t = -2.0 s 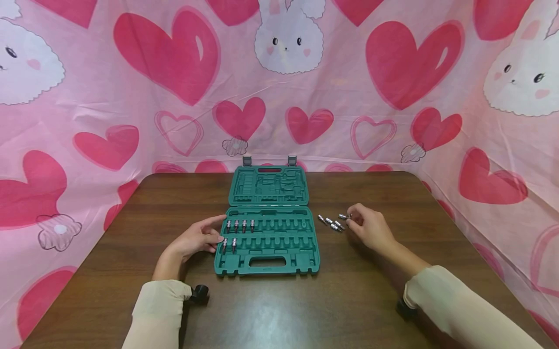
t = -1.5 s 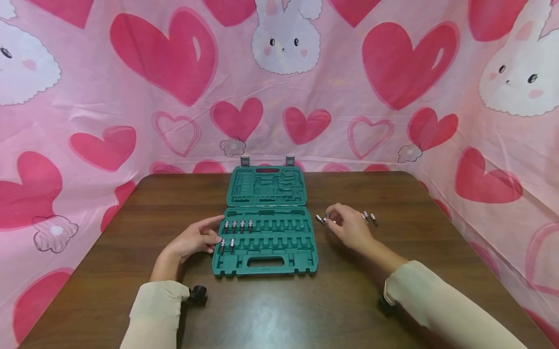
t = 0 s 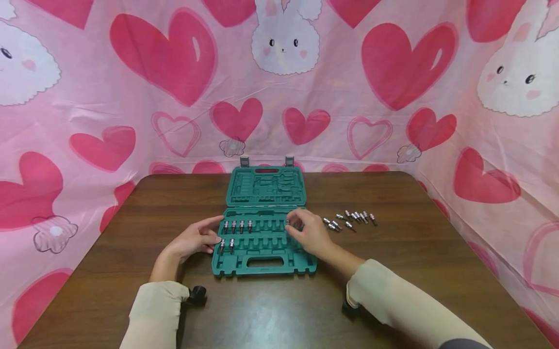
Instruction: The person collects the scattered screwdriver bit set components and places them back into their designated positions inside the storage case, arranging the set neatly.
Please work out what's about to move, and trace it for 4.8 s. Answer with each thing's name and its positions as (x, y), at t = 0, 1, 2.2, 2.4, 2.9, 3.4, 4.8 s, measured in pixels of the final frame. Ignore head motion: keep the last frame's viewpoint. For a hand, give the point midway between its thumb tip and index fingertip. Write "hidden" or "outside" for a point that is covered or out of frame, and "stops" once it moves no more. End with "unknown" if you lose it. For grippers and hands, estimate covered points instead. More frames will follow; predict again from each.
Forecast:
silver socket screwdriver bit: (287, 224) (264, 233) (241, 238) (240, 240) (240, 241) (241, 245) (241, 245)
right hand: (286, 226) (261, 235) (238, 241) (237, 242) (237, 241) (238, 240) (240, 237)

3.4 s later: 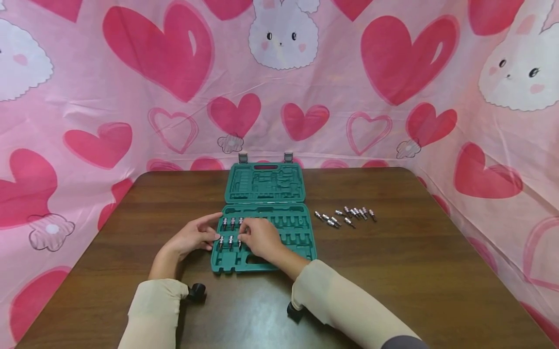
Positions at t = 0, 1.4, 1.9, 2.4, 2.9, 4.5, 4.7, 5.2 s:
right hand: (237, 238) (238, 235) (246, 225) (262, 220) (278, 220) (319, 218) (324, 217) (335, 217)

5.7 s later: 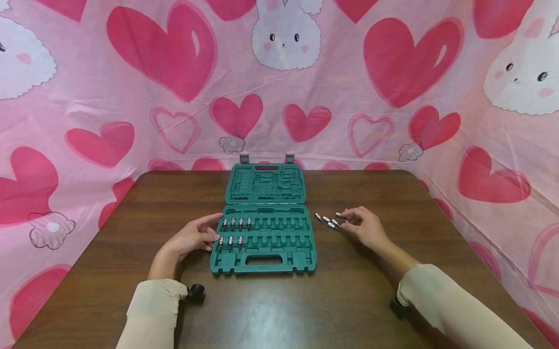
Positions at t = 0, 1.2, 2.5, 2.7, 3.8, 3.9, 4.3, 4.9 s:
silver socket screwdriver bit: hidden (350, 224) (332, 215) (328, 214) (304, 213) (303, 213) (295, 215) (283, 221)
right hand: (343, 223) (349, 226) (331, 216) (327, 215) (302, 214) (301, 214) (293, 217) (280, 223)

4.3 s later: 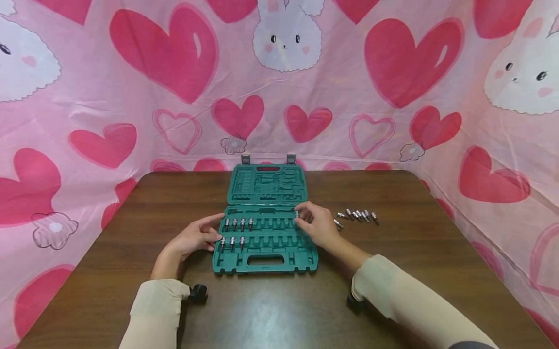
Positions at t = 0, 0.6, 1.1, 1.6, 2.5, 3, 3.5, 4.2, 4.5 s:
silver socket screwdriver bit: (297, 215) (285, 221) (272, 225) (263, 231) (252, 238) (251, 241) stops
right hand: (295, 217) (282, 223) (269, 227) (259, 233) (249, 240) stops

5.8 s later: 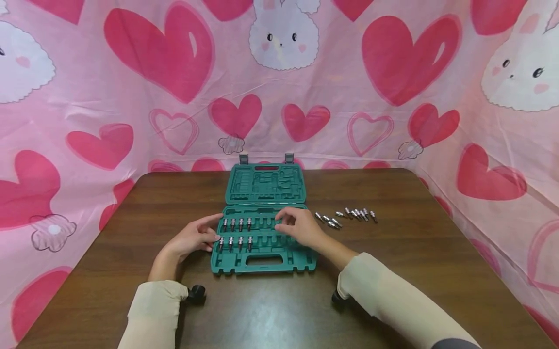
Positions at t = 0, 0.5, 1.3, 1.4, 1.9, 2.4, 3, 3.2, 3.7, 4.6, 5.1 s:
right hand: (274, 226) (291, 223) (320, 217) (322, 217) (330, 220) (335, 223) (338, 223) (339, 224) (340, 224) (339, 226) (337, 222)

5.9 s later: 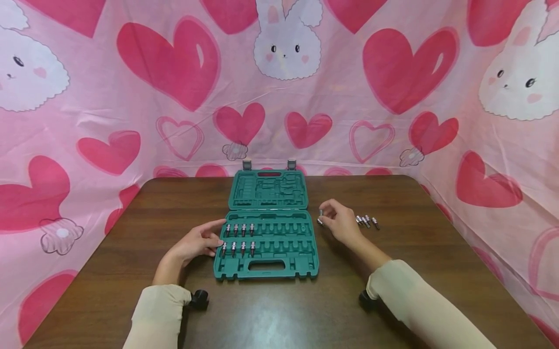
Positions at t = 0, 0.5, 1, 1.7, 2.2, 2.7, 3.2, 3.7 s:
silver socket screwdriver bit: (321, 214) (308, 216) (297, 221) (283, 221) (272, 223) (265, 222) (261, 225) (260, 228)
right hand: (321, 215) (307, 217) (295, 221) (281, 223) (269, 225) (262, 224) (257, 227) (258, 230)

